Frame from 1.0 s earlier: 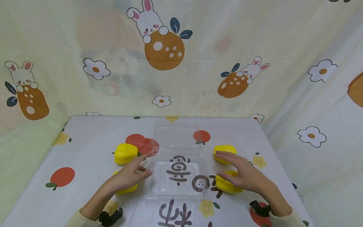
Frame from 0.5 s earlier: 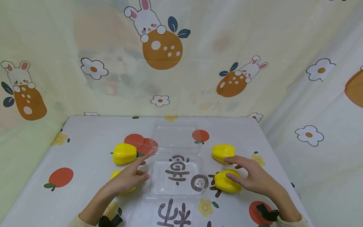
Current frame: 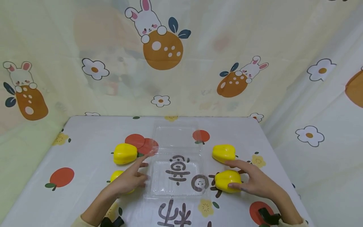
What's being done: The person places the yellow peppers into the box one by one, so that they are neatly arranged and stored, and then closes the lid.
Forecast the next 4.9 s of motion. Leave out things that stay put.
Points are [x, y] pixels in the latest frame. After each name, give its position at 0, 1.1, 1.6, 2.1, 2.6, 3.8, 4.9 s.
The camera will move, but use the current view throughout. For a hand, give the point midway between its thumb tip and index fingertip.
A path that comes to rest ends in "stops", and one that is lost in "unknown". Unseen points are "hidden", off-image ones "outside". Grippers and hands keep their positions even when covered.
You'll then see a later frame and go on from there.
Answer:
yellow bell pepper: [228, 181] [228, 181] [228, 181] [228, 181] [228, 178] [221, 172] [209, 169]
right hand: [229, 173] [233, 178] [232, 178] [232, 177] [232, 174] [226, 169] [215, 166]

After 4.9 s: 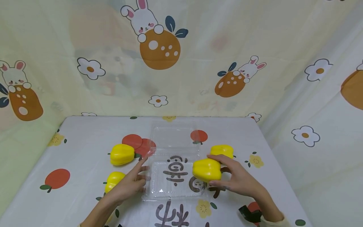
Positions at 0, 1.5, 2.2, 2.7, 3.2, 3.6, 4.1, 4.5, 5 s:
yellow bell pepper: [207, 170] [191, 178] [189, 184] stops
right hand: [213, 167] [197, 176] [193, 181] [195, 182] [194, 182] [194, 182] [194, 181] [194, 180] [195, 177]

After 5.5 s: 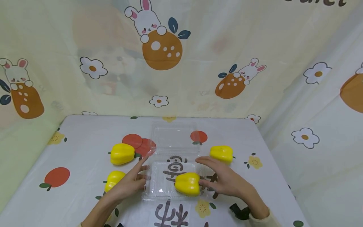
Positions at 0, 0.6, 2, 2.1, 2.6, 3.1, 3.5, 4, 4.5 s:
right hand: [202, 169] [215, 156] [228, 149] stops

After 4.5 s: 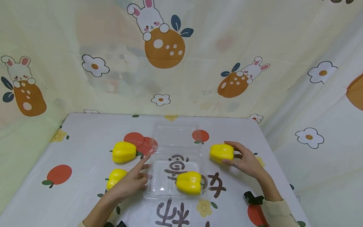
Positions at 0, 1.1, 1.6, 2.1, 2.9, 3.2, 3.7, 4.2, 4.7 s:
yellow bell pepper: [222, 153] [211, 155] [203, 155] [198, 157] [192, 159] [191, 159] stops
right hand: [228, 150] [217, 152] [211, 153] [205, 154] [199, 157] stops

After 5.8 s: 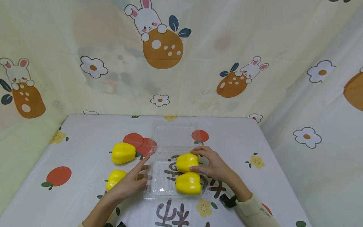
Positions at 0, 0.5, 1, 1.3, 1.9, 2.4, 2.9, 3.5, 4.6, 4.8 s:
right hand: [196, 160] [196, 160] [196, 160] [196, 159] [199, 159] [205, 157] [208, 162] [208, 166] stops

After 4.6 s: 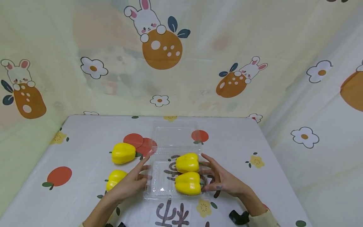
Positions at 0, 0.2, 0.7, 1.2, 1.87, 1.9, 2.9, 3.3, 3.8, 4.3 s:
yellow bell pepper: [116, 179] [116, 179] [116, 179] [116, 179] [116, 179] [116, 179] [116, 179] [116, 179] [125, 182] [124, 181]
left hand: [157, 165] [157, 165] [157, 165] [157, 163] [152, 161] [152, 161] [137, 172] [130, 174] [127, 176] [127, 176]

